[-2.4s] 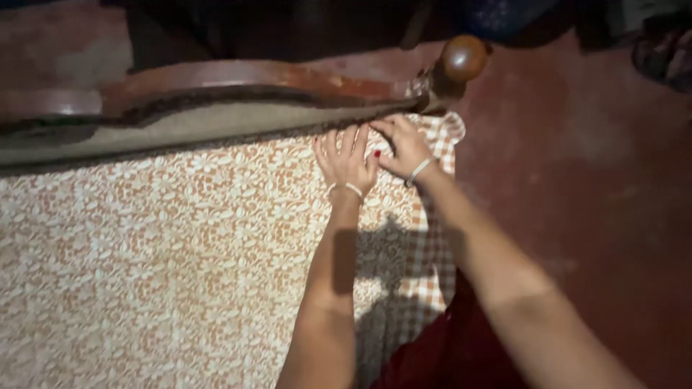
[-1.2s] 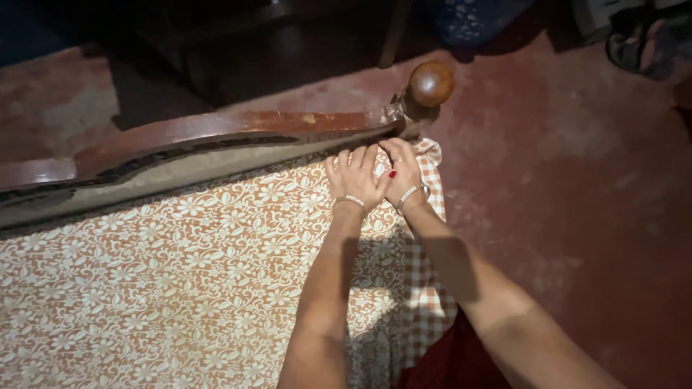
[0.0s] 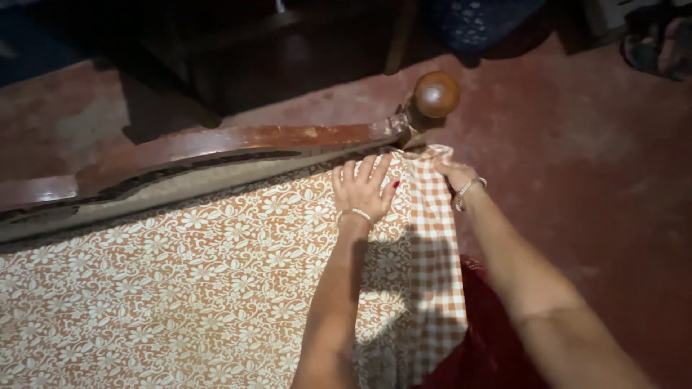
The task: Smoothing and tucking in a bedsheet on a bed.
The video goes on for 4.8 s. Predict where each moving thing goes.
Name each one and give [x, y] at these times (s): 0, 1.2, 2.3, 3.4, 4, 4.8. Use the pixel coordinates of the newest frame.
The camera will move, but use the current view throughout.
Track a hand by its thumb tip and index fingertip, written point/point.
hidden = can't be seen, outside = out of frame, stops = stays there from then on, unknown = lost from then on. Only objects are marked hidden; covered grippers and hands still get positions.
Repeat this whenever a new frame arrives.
orange and white floral bedsheet with checked border: [243, 294] [245, 296] [244, 297] [243, 297] [205, 345] [179, 355]
left hand: [393, 183]/[387, 154] [391, 182]/[387, 155] [377, 175]/[376, 153] [376, 176]/[373, 154] [364, 200]/[351, 169] [324, 199]/[296, 183]
right hand: [438, 160]/[436, 163] [406, 170]/[400, 160] [388, 187]/[388, 157] [437, 143]/[443, 129] [376, 207]/[400, 165] [343, 266]/[351, 227]

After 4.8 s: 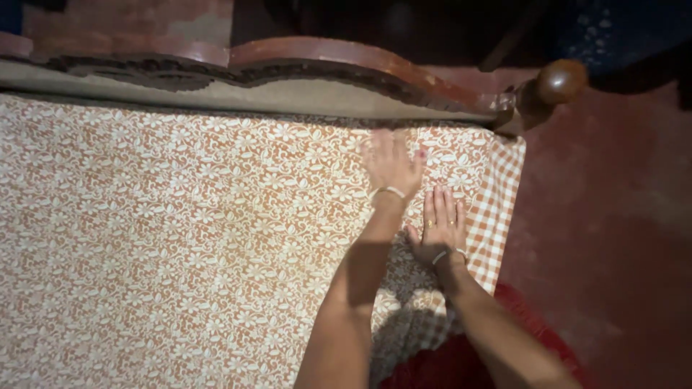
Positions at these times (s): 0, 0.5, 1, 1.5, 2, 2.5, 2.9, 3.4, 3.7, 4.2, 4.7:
orange and white floral bedsheet with checked border: [238, 249] [240, 248] [238, 248] [242, 247] [230, 252] [233, 248] [249, 261] [262, 262] [267, 262] [266, 253] [262, 255]
left hand: [416, 154]/[393, 130] [547, 219]/[534, 204] [339, 151]/[307, 129] [465, 161]/[445, 130] [402, 175]/[403, 165] [333, 169]/[315, 145] [413, 201]/[415, 172] [444, 226]/[443, 197] [448, 226]/[446, 197] stops
right hand: [408, 225]/[432, 190] [408, 226]/[431, 193] [404, 222]/[426, 189] [405, 228]/[422, 215] [407, 217]/[430, 181] [407, 217]/[430, 182] [414, 222]/[435, 184] [487, 222]/[475, 226] [489, 219]/[473, 205] [504, 200]/[487, 190] [534, 188]/[543, 185]

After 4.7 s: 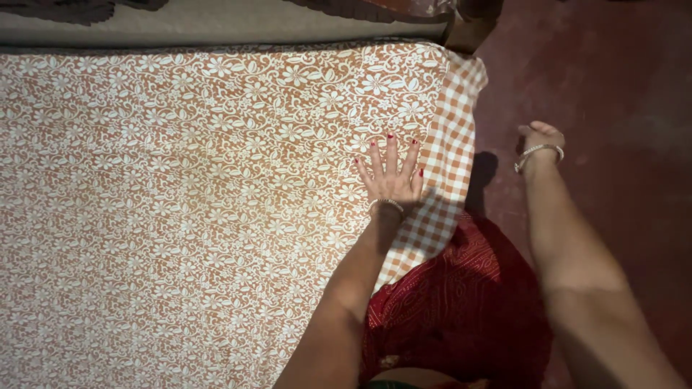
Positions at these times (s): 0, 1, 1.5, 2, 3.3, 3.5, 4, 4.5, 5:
orange and white floral bedsheet with checked border: [216, 211] [211, 211] [209, 213] [216, 201] [230, 197] [230, 198] [223, 202] [213, 204] [210, 209]
left hand: [418, 173]/[413, 141] [418, 166]/[412, 132] [437, 174]/[427, 138] [431, 73]/[420, 45] [432, 69]/[428, 57] [439, 78]/[436, 55] [439, 77]/[440, 57] [392, 121]/[389, 82] [331, 100]/[322, 67]
right hand: [520, 127]/[530, 122] [425, 165]/[438, 133] [424, 162]/[437, 127] [437, 98]/[455, 60] [462, 79]/[468, 65] [503, 67]/[509, 68] [506, 76]/[523, 58] [395, 126]/[406, 83] [403, 106]/[435, 64]

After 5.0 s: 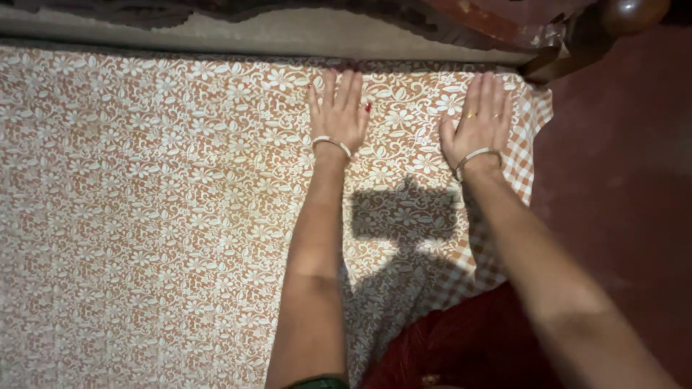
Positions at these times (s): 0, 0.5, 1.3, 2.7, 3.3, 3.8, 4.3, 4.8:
orange and white floral bedsheet with checked border: [232, 216] [222, 216] [210, 188] [227, 243] [214, 267] [227, 254] [233, 244] [239, 247]
left hand: [363, 107]/[356, 72] [364, 131]/[351, 94] [264, 82]/[221, 62] [358, 200]/[326, 175] [246, 237]/[215, 226] [387, 217]/[376, 187] [414, 250]/[409, 232] [422, 235]/[428, 204]
right hand: [442, 118]/[479, 76] [364, 157]/[371, 117] [352, 147]/[364, 104] [383, 172]/[403, 127] [322, 305]/[313, 269] [373, 263]/[391, 229] [397, 260]/[412, 220] [415, 249]/[437, 213]

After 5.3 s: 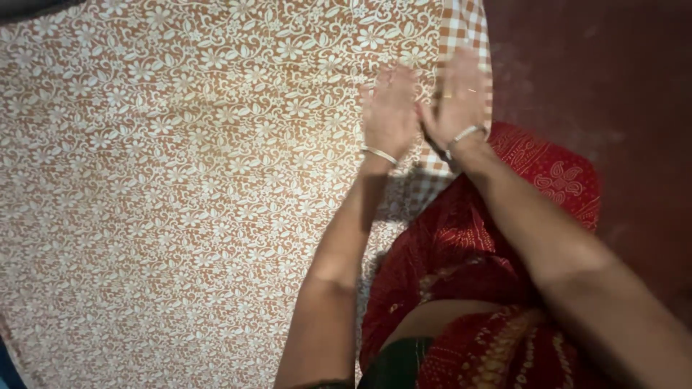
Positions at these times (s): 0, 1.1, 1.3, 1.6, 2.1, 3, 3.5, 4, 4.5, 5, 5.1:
orange and white floral bedsheet with checked border: [205, 178] [221, 168] [213, 173] [207, 167] [218, 154] [223, 138] [204, 168] [189, 186] [194, 163] [200, 151] [204, 159]
left hand: [409, 101]/[408, 67] [419, 114]/[403, 87] [369, 115]/[342, 90] [411, 106]/[394, 71] [315, 62]/[275, 52] outside [393, 81]/[359, 51] [344, 81]/[304, 60] [259, 34]/[210, 32] [528, 39]/[522, 4] [479, 43]/[461, 7]
right hand: [419, 101]/[453, 54] [422, 125]/[429, 73] [378, 150]/[376, 106] [405, 118]/[407, 80] [362, 110]/[351, 76] outside [398, 88]/[392, 54] [367, 116]/[365, 68] [351, 155]/[355, 88] [355, 122]/[351, 86] [361, 123]/[354, 85]

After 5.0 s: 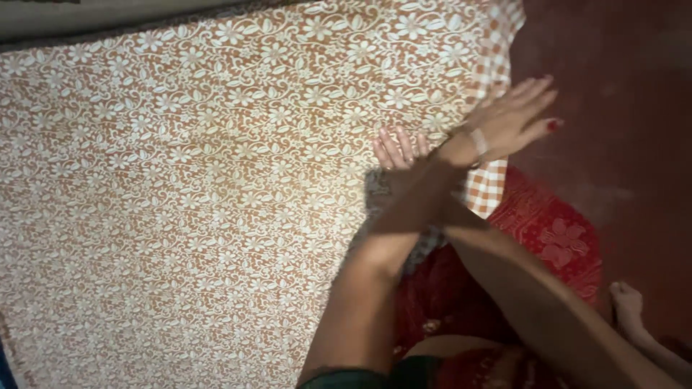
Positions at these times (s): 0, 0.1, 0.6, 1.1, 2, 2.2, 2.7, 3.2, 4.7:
orange and white floral bedsheet with checked border: [222, 192] [225, 200] [231, 211] [229, 209] [270, 231] [266, 266] [276, 313] [303, 351] [276, 316]
left hand: [555, 124]/[552, 86] [507, 120]/[491, 80] [468, 167]/[463, 131] [430, 194]/[419, 164] [426, 190]/[416, 172] [428, 198]/[420, 185] [427, 205]/[415, 179] [473, 243]/[454, 221] [296, 215]/[278, 211]
right hand: [374, 172]/[375, 140] [381, 175]/[378, 139] [467, 157]/[487, 117] [428, 196]/[424, 159] [424, 198]/[420, 170] [426, 202]/[421, 166] [428, 209]/[419, 175] [479, 238]/[456, 209] [315, 214]/[292, 199]

